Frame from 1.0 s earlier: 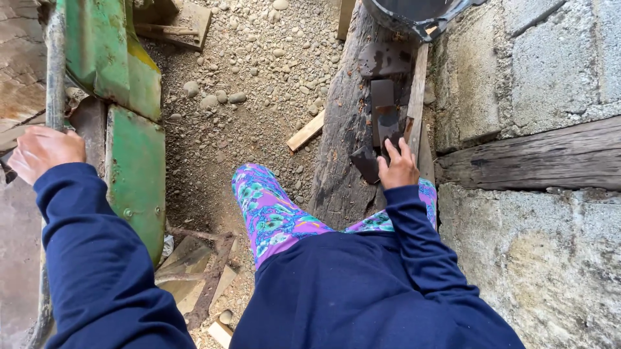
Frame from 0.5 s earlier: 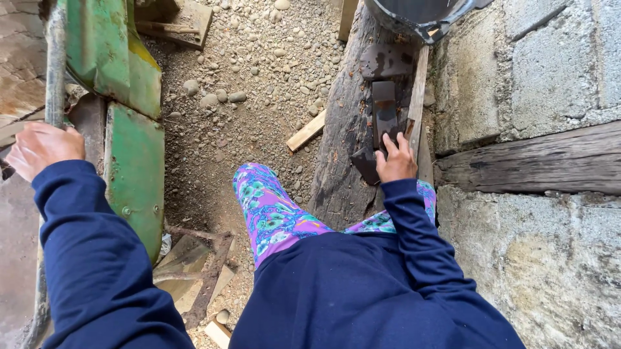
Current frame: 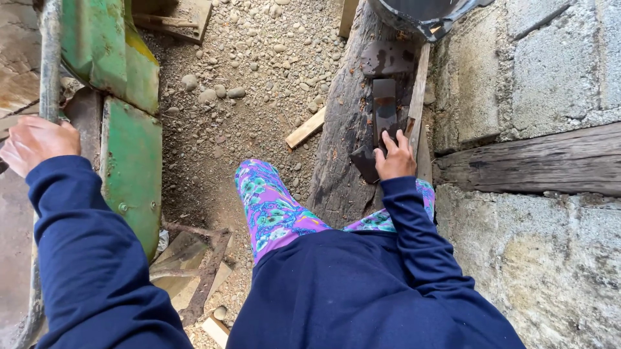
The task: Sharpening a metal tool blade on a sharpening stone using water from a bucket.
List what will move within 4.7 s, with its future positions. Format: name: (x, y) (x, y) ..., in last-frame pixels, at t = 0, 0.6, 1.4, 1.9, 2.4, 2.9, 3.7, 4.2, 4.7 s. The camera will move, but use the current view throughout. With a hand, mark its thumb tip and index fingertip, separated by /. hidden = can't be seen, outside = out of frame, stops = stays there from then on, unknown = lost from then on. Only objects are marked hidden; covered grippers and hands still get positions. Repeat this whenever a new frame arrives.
flat dark metal blade: (386, 120) (389, 130) (408, 132) (402, 116) (393, 120) (391, 121) (389, 119) stops
right hand: (377, 152)/(385, 132) (382, 159)/(389, 141) (414, 152)/(411, 133) (393, 146)/(401, 124) (385, 152)/(390, 129) (381, 151)/(393, 129) (377, 133)/(399, 113) (379, 133)/(393, 115) (375, 140)/(391, 118)

